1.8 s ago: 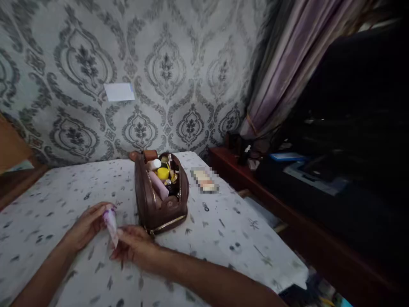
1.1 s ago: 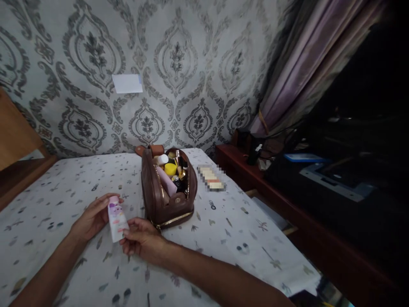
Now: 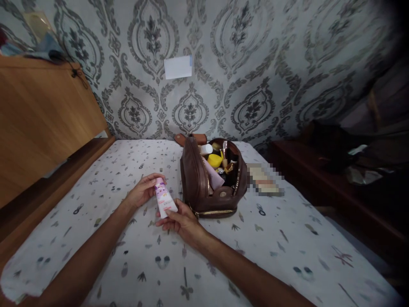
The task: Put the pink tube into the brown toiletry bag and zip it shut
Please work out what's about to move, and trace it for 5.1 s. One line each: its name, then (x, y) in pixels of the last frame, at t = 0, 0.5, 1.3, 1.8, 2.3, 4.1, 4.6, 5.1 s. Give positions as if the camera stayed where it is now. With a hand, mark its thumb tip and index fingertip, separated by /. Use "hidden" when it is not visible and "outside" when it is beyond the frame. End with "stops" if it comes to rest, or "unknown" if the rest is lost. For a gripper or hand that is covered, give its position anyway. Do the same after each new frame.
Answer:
pink and white tube: (164, 198) (162, 195) (161, 198) (162, 203) (160, 208) (164, 234) (170, 227) (209, 200)
right hand: (164, 208)/(166, 206) (172, 197)/(165, 203) (162, 211)/(163, 202) (168, 211)/(162, 207) (159, 213)/(162, 211) (178, 244)/(167, 232) (186, 241)/(174, 225) (229, 214)/(206, 202)

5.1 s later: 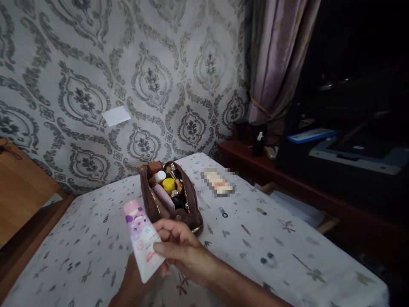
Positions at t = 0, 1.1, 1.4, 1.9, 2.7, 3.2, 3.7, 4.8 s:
pink and white tube: (143, 240) (172, 185) (170, 181) (169, 181) (166, 186) (166, 185) (161, 185) (168, 188)
brown toiletry bag: (170, 200) (170, 200) (170, 200) (170, 200) (170, 200) (170, 200) (170, 200) (174, 210)
left hand: (168, 253)/(172, 254) (161, 252)/(161, 259) (160, 253)/(160, 259) (160, 253)/(161, 259) (158, 256)/(160, 261) stops
right hand: (155, 247)/(147, 240) (178, 183)/(171, 182) (168, 173)/(173, 176) (161, 164)/(162, 169) (153, 177)/(157, 176) (165, 181)/(163, 175) (165, 190)/(165, 185) (164, 157)/(166, 165)

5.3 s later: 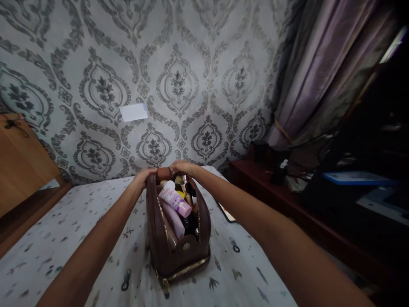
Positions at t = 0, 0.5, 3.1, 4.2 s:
left hand: (160, 170)/(158, 170) (161, 168)/(159, 169) (166, 172)/(165, 173) (165, 208)/(175, 192)

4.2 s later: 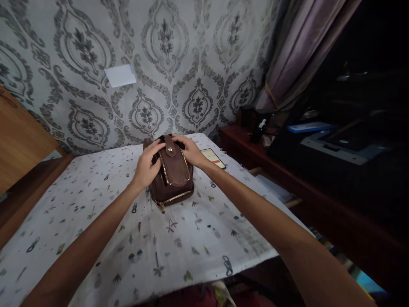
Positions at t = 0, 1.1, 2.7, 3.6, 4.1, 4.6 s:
left hand: (160, 156)/(167, 144) (171, 180)/(167, 161) (151, 136)/(147, 144) (155, 140)/(150, 142) (154, 138)/(150, 139) (154, 138)/(148, 138)
right hand: (170, 148)/(167, 143) (178, 144)/(168, 142) (165, 133)/(169, 136) (169, 131)/(168, 135) (173, 150)/(177, 142) (174, 154)/(177, 145)

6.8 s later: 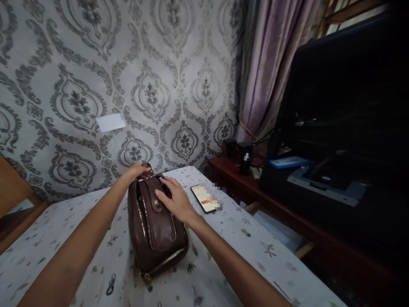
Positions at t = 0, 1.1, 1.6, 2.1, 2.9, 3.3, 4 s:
right hand: (156, 192)/(158, 180) (147, 189)/(151, 184) stops

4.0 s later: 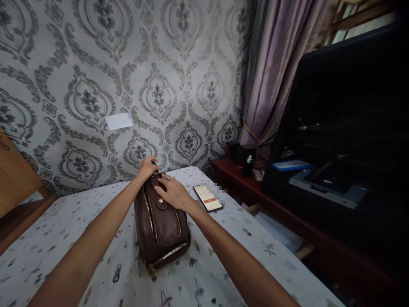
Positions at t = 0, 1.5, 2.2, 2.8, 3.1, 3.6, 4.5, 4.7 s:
left hand: (159, 168)/(158, 162) (157, 169)/(156, 166) (156, 169)/(155, 166) (157, 169)/(156, 166) (157, 170)/(157, 167) (159, 172)/(158, 169) (149, 175)/(151, 165) (142, 176)/(142, 169)
right hand: (155, 186)/(155, 181) (156, 185)/(160, 183) (156, 183)/(160, 180) (165, 180)/(159, 180) (164, 180)/(159, 181) (164, 180)/(158, 182) (162, 182)/(157, 176) (161, 182)/(158, 176)

